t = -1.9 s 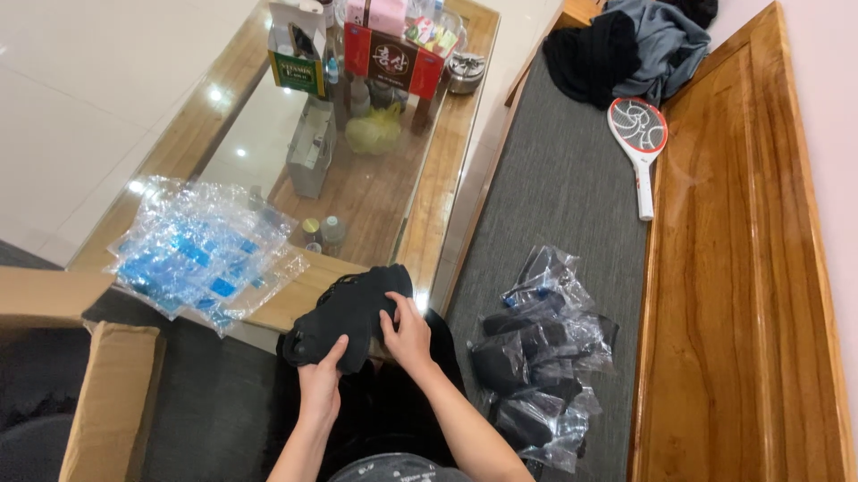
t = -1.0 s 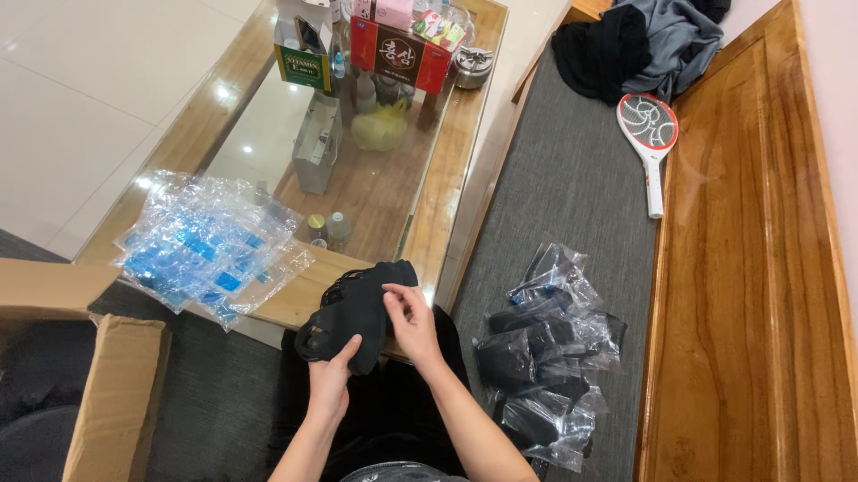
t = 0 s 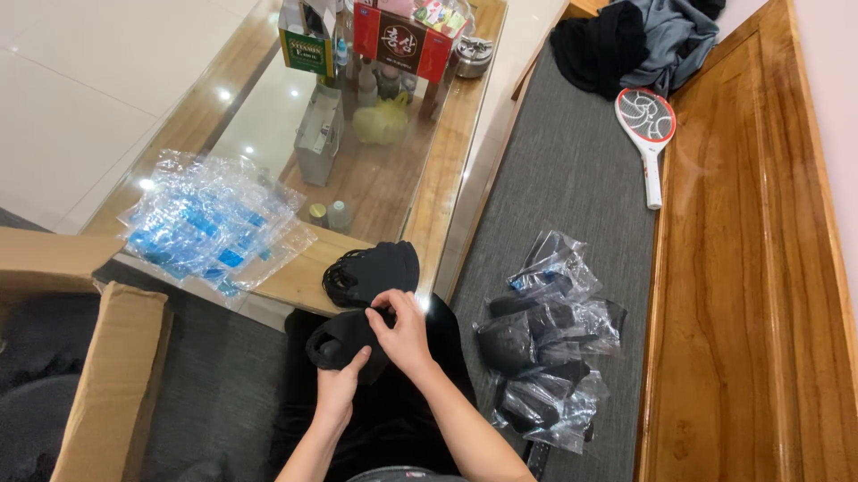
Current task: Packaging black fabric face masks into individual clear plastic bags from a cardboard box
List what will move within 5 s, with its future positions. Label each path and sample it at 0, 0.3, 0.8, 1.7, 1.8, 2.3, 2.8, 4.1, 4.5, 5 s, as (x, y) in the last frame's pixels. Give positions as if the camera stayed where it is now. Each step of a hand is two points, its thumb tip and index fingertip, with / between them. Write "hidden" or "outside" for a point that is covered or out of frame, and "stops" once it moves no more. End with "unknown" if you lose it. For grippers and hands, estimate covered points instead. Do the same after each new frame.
small stack of black face masks: (343, 343) (328, 348) (328, 357) (316, 352) (314, 347) (318, 346) (323, 348) (321, 345) (307, 345) (318, 350)
black face mask: hidden (351, 329) (348, 338) (379, 272) (378, 273) (378, 278) hidden hidden hidden hidden
left hand: (369, 348)/(352, 328) (352, 350)/(331, 330) (354, 366)/(341, 346) (333, 359)/(314, 341) (331, 351)/(312, 334) (336, 351)/(315, 334) (340, 352)/(321, 332) (343, 348)/(321, 329) (329, 345)/(308, 329) (336, 356)/(313, 334)
right hand: (370, 312)/(375, 310) (361, 348)/(369, 343) (366, 340)/(369, 340) (394, 280)/(399, 278) (392, 282)/(401, 276) (391, 285)/(398, 276) (371, 326)/(371, 316) (347, 336)/(346, 313) (340, 353)/(345, 343) (369, 314)/(369, 306)

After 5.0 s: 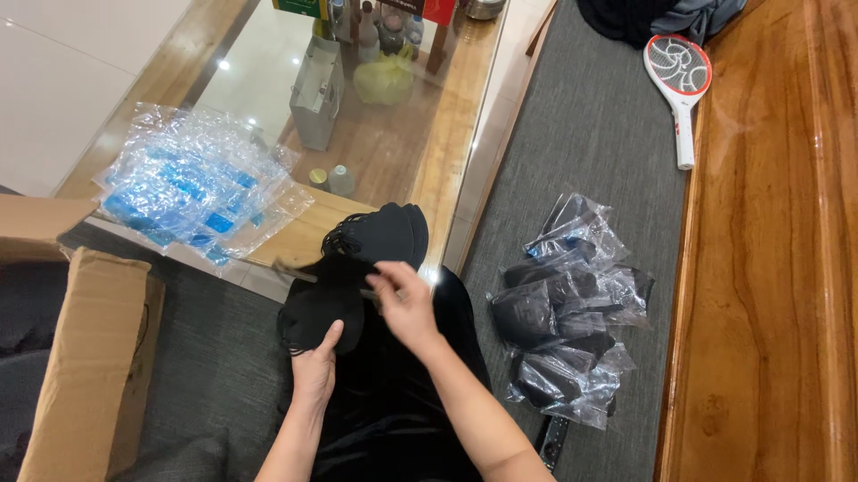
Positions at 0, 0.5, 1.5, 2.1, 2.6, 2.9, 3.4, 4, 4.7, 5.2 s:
small stack of black face masks: (319, 319) (314, 315) (319, 304) (321, 305) (322, 306) (319, 308) (321, 303) (316, 308) (311, 307) (311, 303)
black face mask: (338, 274) (382, 237) hidden hidden hidden hidden hidden hidden hidden hidden
left hand: (339, 325)/(312, 302) (330, 325)/(301, 302) (346, 309)/(326, 288) (345, 311)/(322, 290) (345, 311)/(320, 288) (341, 310)/(318, 288) (341, 309)/(320, 289) (341, 309)/(322, 289) (339, 309)/(319, 288) (332, 303)/(320, 287)
right hand: (372, 278)/(373, 269) (408, 253)/(414, 238) (384, 277)/(389, 258) (357, 312)/(362, 282) (357, 307)/(362, 276) (354, 309)/(357, 286) (350, 308)/(365, 281) (340, 282)/(347, 279) (338, 278)/(331, 269) (347, 309)/(351, 305)

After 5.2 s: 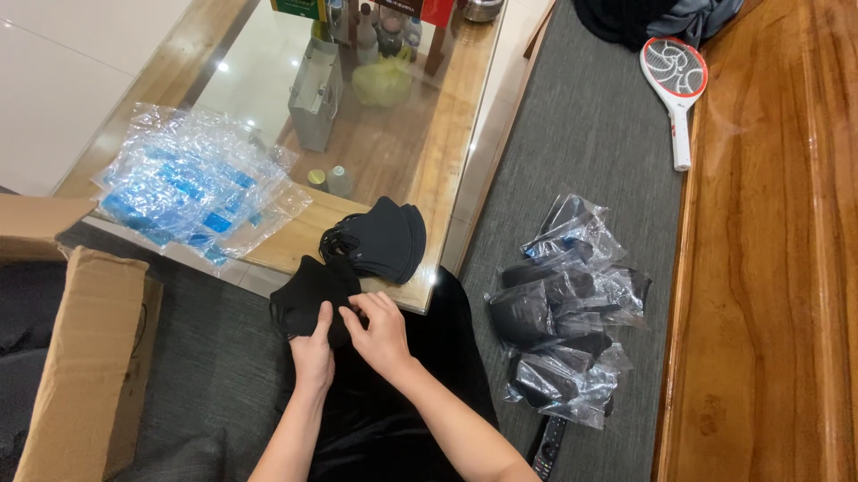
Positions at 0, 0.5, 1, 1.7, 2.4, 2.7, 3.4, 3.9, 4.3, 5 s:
black face mask: (335, 281) (329, 285) (391, 200) (375, 230) (372, 234) hidden hidden hidden hidden hidden
black face mask: hidden hidden hidden hidden hidden hidden hidden (326, 288) (327, 282) (376, 236)
left hand: (328, 302)/(316, 286) (331, 310)/(309, 290) (312, 306)/(290, 289) (307, 309)/(300, 296) (317, 309)/(307, 291) (323, 310)/(314, 294) (326, 310)/(308, 293) (327, 314)/(309, 293) (329, 315)/(312, 295) (317, 314)/(305, 296)
right hand: (343, 308)/(347, 304) (358, 290)/(363, 282) (410, 223)/(412, 222) (400, 243)/(415, 225) (391, 246)/(402, 227) (367, 277)/(369, 266) (334, 314)/(341, 299) (348, 303)/(349, 302) (351, 287)/(352, 284) (391, 250)/(392, 249)

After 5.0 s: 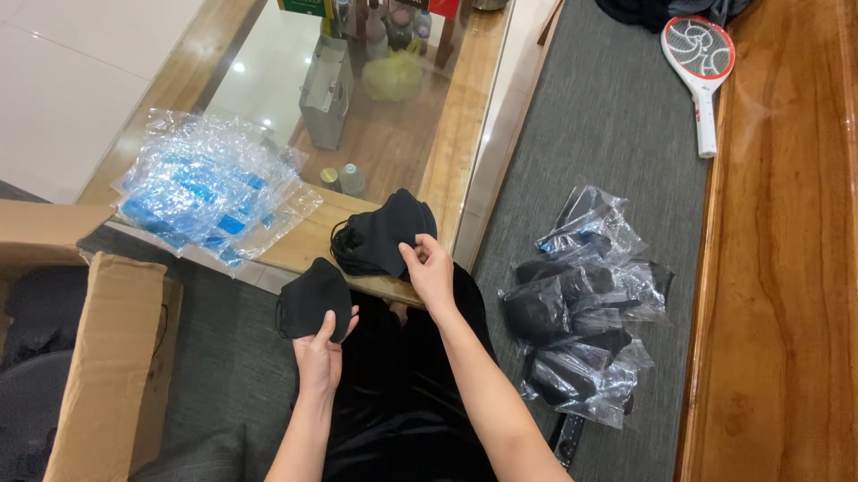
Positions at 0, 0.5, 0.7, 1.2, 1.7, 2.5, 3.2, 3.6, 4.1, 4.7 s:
black face mask: hidden hidden hidden hidden hidden hidden hidden (335, 282) (378, 240) (387, 235)
left hand: (333, 312)/(320, 293) (334, 312)/(325, 291) (336, 313)/(327, 293) (338, 311)/(327, 289) (338, 310)/(329, 291) (339, 310)/(324, 290) (345, 311)/(340, 314) (340, 313)/(319, 344) (327, 308)/(332, 296) (327, 309)/(330, 297)
right hand: (406, 245)/(407, 245) (405, 243)/(416, 233) (406, 244)/(421, 221) (393, 252)/(403, 230) (394, 252)/(403, 229) (382, 273)/(381, 258) (352, 311)/(355, 309) (367, 280)/(364, 274) (406, 245)/(409, 244) (408, 243)/(414, 235)

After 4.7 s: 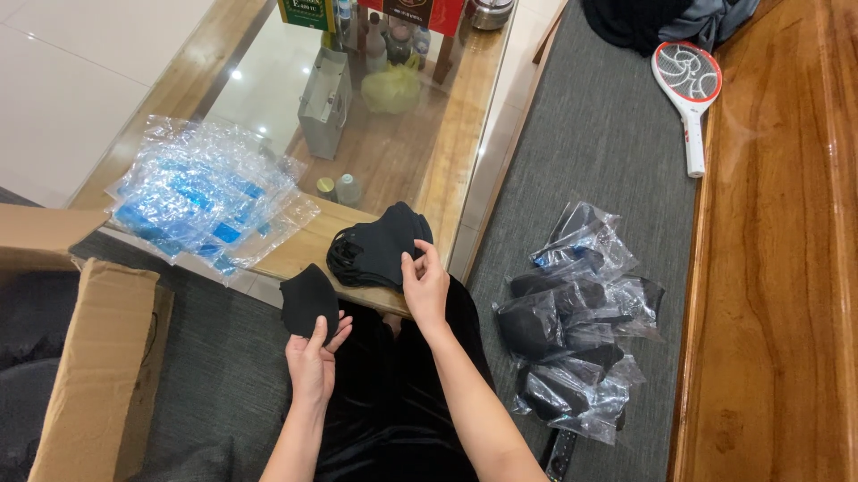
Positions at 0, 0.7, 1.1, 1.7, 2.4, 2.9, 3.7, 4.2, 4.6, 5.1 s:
small stack of black face masks: (310, 301) (308, 302) (312, 299) (314, 296) (323, 301) (341, 265) hidden hidden hidden hidden
large stack of black face masks: (379, 248) (379, 248) (379, 248) (379, 248) (379, 248) (379, 248) (379, 248) (375, 265) (383, 281) (387, 284)
left hand: (323, 318)/(325, 306) (317, 318)/(326, 308) (324, 317)/(331, 307) (329, 320)/(328, 314) (344, 322)/(337, 309) (341, 322)/(336, 309) (332, 320)/(334, 308) (341, 308)/(338, 295) (367, 282)/(349, 219) (374, 292)/(382, 249)
right hand: (406, 254)/(411, 246) (404, 257)/(406, 246) (405, 260)/(407, 243) (365, 300)/(362, 292) (353, 313)/(353, 308) (376, 276)/(381, 272) (396, 257)/(430, 225) (384, 273)/(422, 242) (373, 287)/(401, 249) (378, 294)/(391, 267)

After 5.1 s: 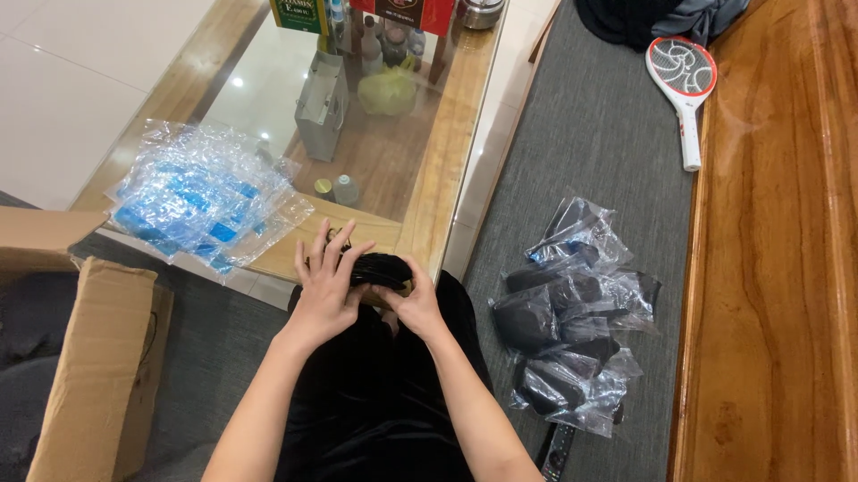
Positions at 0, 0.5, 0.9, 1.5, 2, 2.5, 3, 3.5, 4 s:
left hand: (367, 287)/(373, 243) (374, 292)/(377, 248) (370, 294)/(374, 242) (355, 295)/(379, 240) (354, 299)/(373, 240) (360, 298)/(366, 242) (355, 301)/(376, 247) (365, 302)/(372, 249) (367, 300)/(376, 258)
right hand: (372, 289)/(384, 262) (376, 289)/(389, 251) (387, 291)/(398, 245) (386, 288)/(396, 260) (381, 291)/(392, 255) (380, 289)/(402, 239) (383, 290)/(389, 257) (379, 294)/(392, 255) (393, 296)/(395, 266)

